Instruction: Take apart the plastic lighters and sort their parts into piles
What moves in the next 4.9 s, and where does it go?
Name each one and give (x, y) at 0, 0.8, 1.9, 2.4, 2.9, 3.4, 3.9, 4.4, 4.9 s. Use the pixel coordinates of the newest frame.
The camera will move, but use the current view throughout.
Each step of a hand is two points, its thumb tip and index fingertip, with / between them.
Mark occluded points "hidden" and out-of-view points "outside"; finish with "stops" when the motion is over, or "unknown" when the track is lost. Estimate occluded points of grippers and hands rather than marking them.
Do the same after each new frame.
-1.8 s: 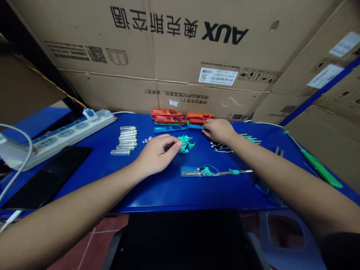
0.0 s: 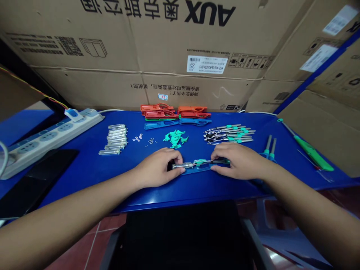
clear fuel tank: (182, 166) (186, 179) (183, 181) (188, 181) (186, 184) (180, 169) (179, 169) (175, 165) (184, 172)
metal nozzle tube with wires: (220, 160) hidden hidden (229, 161) (230, 159) (229, 165) (230, 162) (232, 158) (232, 162)
left hand: (184, 172)/(181, 167) (188, 188)/(184, 175) (188, 178)/(185, 173) (187, 183)/(184, 179) (191, 192)/(188, 170) (185, 174)/(186, 164) (188, 172)/(190, 166) (183, 169)/(187, 166) (186, 175)/(190, 169)
right hand: (213, 167)/(212, 163) (202, 162)/(195, 163) (208, 165)/(202, 162) (224, 165)/(221, 164) (225, 163)/(224, 161) (224, 168)/(222, 167) (202, 171)/(200, 165) (202, 170)/(204, 171) (195, 171)/(190, 173)

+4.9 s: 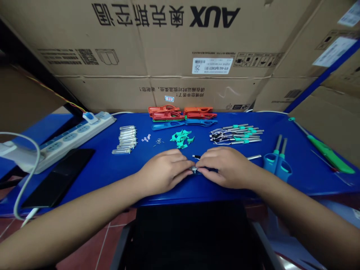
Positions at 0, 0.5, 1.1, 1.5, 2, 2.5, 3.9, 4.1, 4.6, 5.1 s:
blue lighter base shell half: (204, 169) (204, 169) (204, 169) (204, 169) (190, 174) (166, 130) (167, 123) stops
clear fuel tank: (190, 170) (172, 184) (124, 161) (120, 155) stops
metal nozzle tube with wires: (250, 157) (250, 157) (250, 157) (250, 157) (246, 155) (247, 146) hidden hidden hidden hidden
blue utility lighter: (272, 160) (272, 160) (272, 160) (272, 160) (272, 160) (272, 160) (272, 160) (236, 164) (202, 143) (200, 153)
blue utility lighter: (283, 167) (283, 167) (283, 167) (283, 167) (283, 167) (283, 167) (222, 179) (215, 185) (210, 188) (210, 188)
left hand: (192, 173)/(196, 168) (170, 190)/(179, 186) (124, 163)/(128, 158) (159, 175)/(164, 165) (178, 181)/(180, 170) (158, 139)/(157, 132) (208, 182)/(204, 172) (198, 186)/(194, 177) (192, 144)/(190, 140) (186, 146)/(193, 138)
right hand: (201, 170)/(196, 171) (184, 179)/(187, 184) (147, 137)/(146, 138) (206, 147)/(204, 149) (242, 156)/(238, 157) (252, 152)/(249, 150) (245, 175)/(235, 166) (240, 161)/(234, 158) (207, 143)/(211, 141) (208, 150)/(205, 154)

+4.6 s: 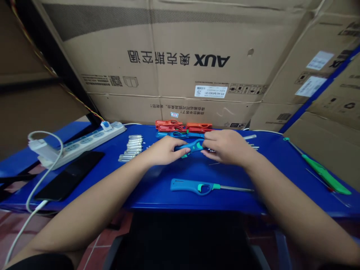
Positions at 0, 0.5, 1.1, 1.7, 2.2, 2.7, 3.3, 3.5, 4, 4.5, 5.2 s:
blue utility lighter: (197, 146) (195, 154) (194, 170) (197, 156) (181, 240) (195, 170) (196, 187) (191, 188) (202, 164) (197, 170) (196, 170)
left hand: (191, 152)/(190, 149) (187, 154)/(193, 148) (192, 176)/(193, 168) (191, 162)/(191, 155) unknown
right hand: (204, 152)/(208, 151) (205, 159)/(203, 162) (207, 178)/(208, 179) (205, 165)/(200, 152) (196, 248)/(207, 232) (217, 186)/(216, 173) (215, 191)/(218, 192) (220, 189)/(222, 191) (209, 171)/(203, 159) (209, 175)/(207, 177) (208, 176)/(210, 177)

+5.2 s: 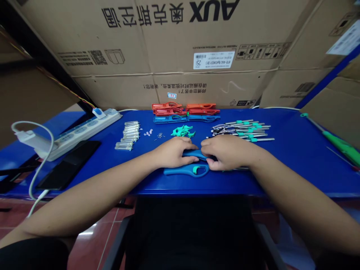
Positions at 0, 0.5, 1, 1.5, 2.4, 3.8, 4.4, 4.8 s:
blue utility lighter: (197, 154) (197, 152) (196, 152) (189, 150) (201, 151) (195, 155) (200, 148) (200, 148)
blue lighter shell half: hidden hidden hidden hidden hidden hidden (204, 109) (202, 117)
left hand: (198, 161)/(200, 153) (189, 157)/(193, 145) (188, 158)/(196, 136) (189, 159)/(197, 139) (189, 163)/(191, 148) (186, 161)/(184, 154) (178, 127)/(177, 128) (185, 142)/(186, 139)
right hand: (210, 160)/(212, 161) (204, 156)/(200, 150) (204, 156)/(189, 147) (193, 156)/(189, 153) (207, 157)/(202, 150) (207, 161)/(205, 152) (212, 115)/(212, 115) (209, 120)/(210, 118)

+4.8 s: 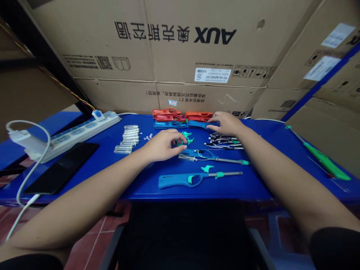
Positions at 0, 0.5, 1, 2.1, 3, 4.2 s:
blue utility lighter: (201, 154) (198, 156) (195, 154) stops
clear fuel tank: (187, 157) (189, 160) (189, 160) (189, 160) (190, 157) (126, 165)
left hand: (186, 148)/(187, 145) (185, 155)/(189, 155) (186, 154)/(189, 151) (191, 164)/(194, 161) (190, 158)/(194, 155) (124, 168)/(135, 161)
right hand: (207, 127)/(208, 126) (205, 153)/(205, 154) (205, 150)/(205, 151) (204, 165)/(211, 167) (196, 160)/(198, 165) (147, 132)/(150, 133)

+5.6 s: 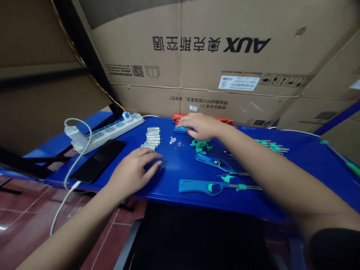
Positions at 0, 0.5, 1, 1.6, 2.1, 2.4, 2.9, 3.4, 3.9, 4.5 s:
blue utility lighter: (210, 187) (212, 186) (209, 187) (204, 187) (205, 187) (186, 184) (187, 185) (185, 188) (179, 188) (210, 178)
left hand: (162, 165)/(163, 159) (203, 194)/(205, 182) (203, 195)/(206, 187) (204, 195)/(206, 186) (187, 195)/(192, 175) (183, 192)/(182, 185) (181, 188)/(179, 187) (182, 192)/(178, 191) (180, 194)/(168, 196) (183, 189)/(182, 179)
right hand: (189, 132)/(178, 132) (233, 195)/(226, 186) (224, 194)/(222, 196) (224, 198)/(219, 193) (215, 196)/(214, 190) (194, 191)/(186, 184) (193, 190)/(187, 188) (192, 192)/(184, 187) (186, 193)/(182, 185) (224, 172)/(214, 166)

